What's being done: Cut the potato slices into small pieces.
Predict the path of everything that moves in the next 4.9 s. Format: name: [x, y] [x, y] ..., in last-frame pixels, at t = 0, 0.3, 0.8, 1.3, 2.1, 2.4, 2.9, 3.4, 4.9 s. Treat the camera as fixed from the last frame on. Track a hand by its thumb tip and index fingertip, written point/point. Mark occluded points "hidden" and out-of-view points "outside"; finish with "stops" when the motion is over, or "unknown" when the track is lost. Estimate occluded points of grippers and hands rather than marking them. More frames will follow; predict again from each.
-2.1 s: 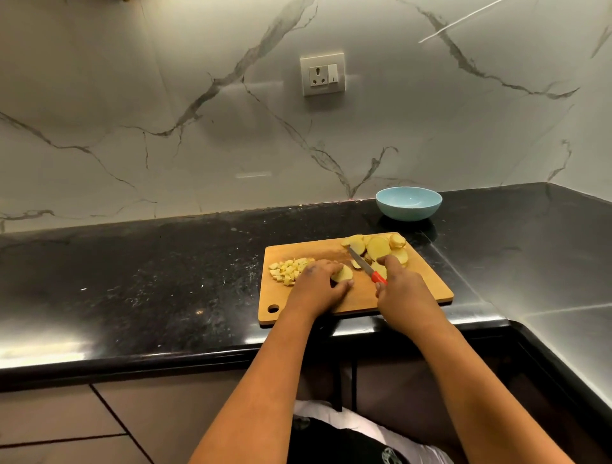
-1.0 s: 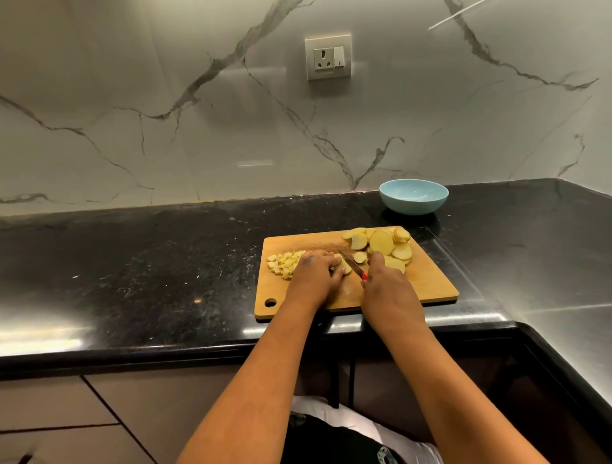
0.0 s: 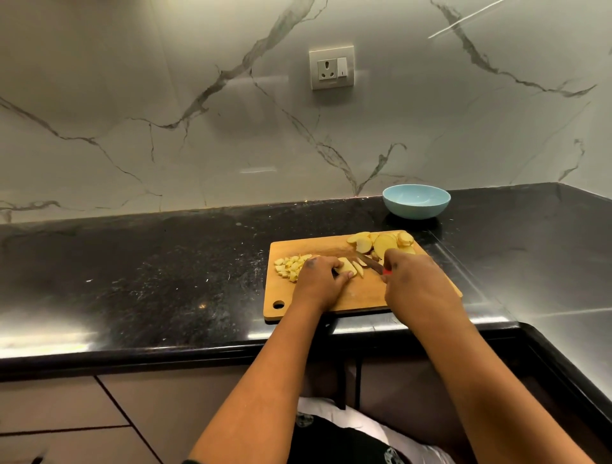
red-handled knife: [378, 267] [363, 273] [370, 281] [360, 275] [369, 272] [351, 275] [378, 289] [380, 251] [373, 273]
left hand: [349, 268]/[339, 259] [349, 269]/[341, 263] [348, 270]/[341, 265] [330, 274]/[339, 271] [330, 271]/[338, 267] [329, 276]/[340, 275] [337, 277]/[340, 275] [363, 273]/[341, 256] [355, 274]/[343, 260]
right hand: [394, 274]/[385, 264] [374, 273]/[368, 273] [390, 287]/[377, 280] [372, 276]/[363, 272] [382, 279]/[375, 271] [362, 278]/[355, 276] [393, 297]/[386, 286] [387, 264]/[387, 262] [381, 278]/[378, 278]

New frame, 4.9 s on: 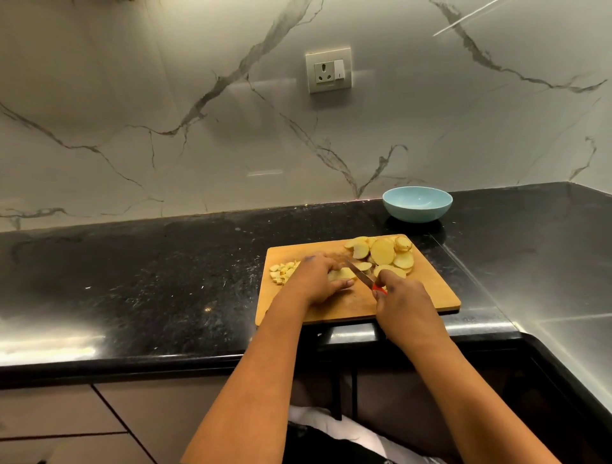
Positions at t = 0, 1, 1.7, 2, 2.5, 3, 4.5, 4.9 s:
red-handled knife: [367, 280] [370, 287] [358, 284] [347, 275] [382, 298] [353, 285] [367, 295] [366, 287]
left hand: [351, 281]/[339, 266] [345, 274]/[345, 271] [342, 276]/[341, 272] [342, 276]/[343, 275] [343, 276]/[338, 269] [338, 277]/[339, 275] [327, 277]/[329, 273] [358, 287]/[348, 255]
right hand: [375, 286]/[373, 285] [392, 301]/[376, 291] [372, 290]/[363, 288] [360, 281]/[351, 277] [401, 314]/[388, 292] [366, 290]/[356, 289] [383, 306]/[374, 293] [370, 288]/[375, 288]

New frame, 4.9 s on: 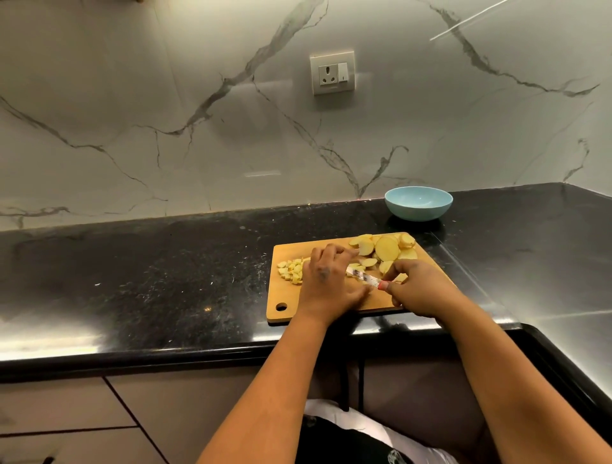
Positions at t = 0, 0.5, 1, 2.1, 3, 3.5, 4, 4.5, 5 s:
red-handled knife: [374, 281] [382, 265] [378, 253] [387, 248] [380, 275] [371, 276] [392, 279] [372, 280] [383, 285]
small potato piece: hidden hidden hidden [373, 262] [357, 271] stops
left hand: [365, 282]/[356, 251] [332, 256]/[334, 251] [368, 266]/[358, 255] [374, 260]/[373, 247] [355, 268]/[354, 264] stops
right hand: [378, 282]/[383, 282] [390, 269]/[392, 270] [383, 265]/[386, 262] [391, 260]/[392, 258] [389, 280]/[387, 273] [387, 278]/[376, 281] [409, 288]/[399, 280] [385, 287]/[377, 283] [405, 300]/[389, 285]

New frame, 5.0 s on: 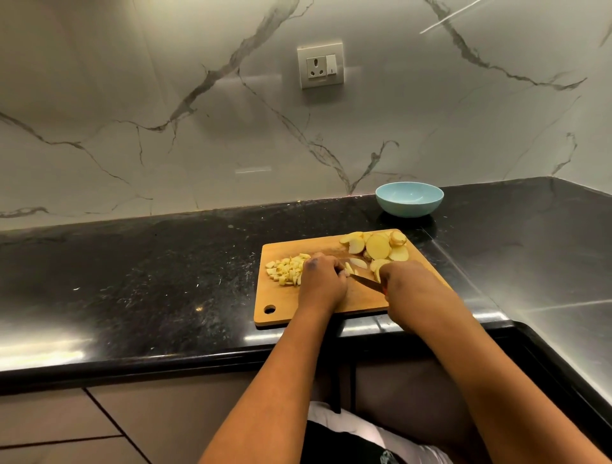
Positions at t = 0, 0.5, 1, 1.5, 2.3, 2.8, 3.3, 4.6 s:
red-handled knife: [374, 285] [385, 271] [376, 277] [354, 273] [357, 279] [383, 278] [375, 260] [384, 247]
left hand: [341, 266]/[341, 263] [363, 268]/[351, 255] [346, 267]/[342, 253] [340, 264]/[336, 267] [338, 265]/[336, 265] [326, 266]/[332, 256] [346, 259]/[340, 251] [336, 236]/[336, 235]
right hand: [396, 300]/[381, 284] [396, 280]/[396, 273] [384, 283]/[382, 278] [366, 280]/[356, 276] [369, 284]/[360, 282] [393, 285]/[392, 279] [381, 265]/[384, 263] [390, 258]/[391, 257]

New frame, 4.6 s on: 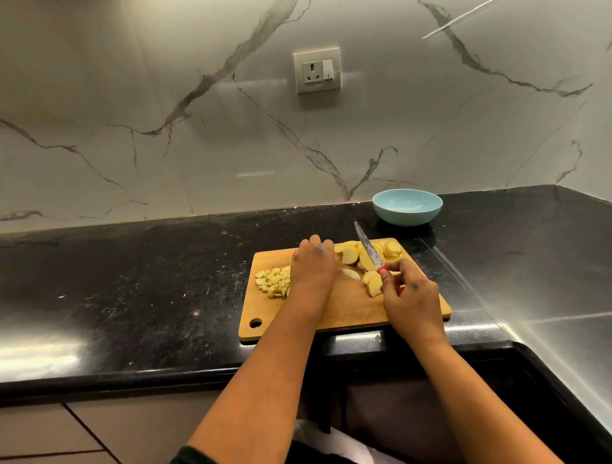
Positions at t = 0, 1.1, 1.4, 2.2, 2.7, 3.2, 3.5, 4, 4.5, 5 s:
red-handled knife: [376, 259] [366, 289] [362, 293] [384, 277] [374, 298] [382, 295] [362, 297] [398, 281] [365, 264] [370, 250]
small potato slice: [351, 274] [340, 287] [341, 288] [350, 282] [347, 285] [350, 287] [349, 286] [355, 288] [337, 284] [320, 279]
left hand: [328, 247]/[328, 245] [332, 278]/[332, 277] [334, 282]/[335, 281] [352, 279]/[345, 274] [346, 283]/[346, 271] [335, 284]/[335, 265] [334, 285]/[328, 261] [367, 287]/[360, 274] [324, 268]/[323, 264] [314, 239]/[305, 242]
right hand: [382, 271]/[383, 270] [377, 296]/[372, 288] [377, 301]/[368, 292] [396, 286]/[393, 275] [397, 306]/[382, 302] [403, 313]/[391, 295] [382, 307]/[368, 301] [412, 294]/[409, 283] [372, 275]/[373, 271] [375, 266]/[374, 260]

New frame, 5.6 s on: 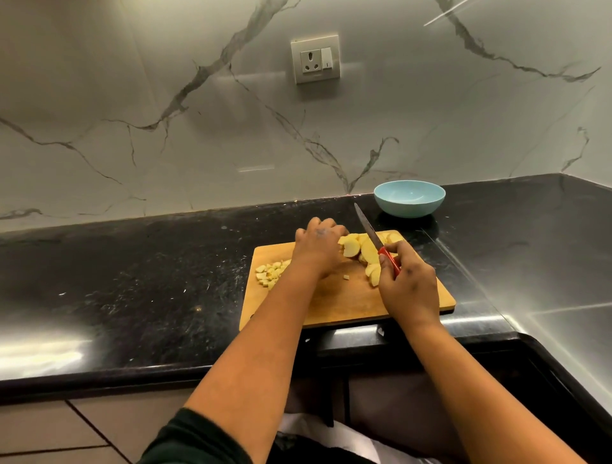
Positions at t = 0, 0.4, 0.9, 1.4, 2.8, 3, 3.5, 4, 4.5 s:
red-handled knife: [377, 241] [374, 243] [375, 245] [367, 264] [356, 277] [356, 278] [379, 296] [355, 283] [381, 283]
potato slice with a flat edge: [351, 249] [349, 245] [336, 287] [342, 284] stops
left hand: [341, 244]/[346, 226] [352, 244]/[351, 235] [330, 268]/[326, 267] [335, 269]/[329, 273] [335, 276]/[333, 271] [334, 275]/[334, 271] [335, 277]/[331, 269] stops
right hand: [383, 257]/[383, 250] [381, 256]/[381, 251] [381, 257]/[383, 252] [377, 278]/[374, 269] [372, 286]/[359, 269] [371, 286]/[358, 270] [397, 298]/[387, 272] [371, 292]/[356, 278] [395, 286]/[386, 274]

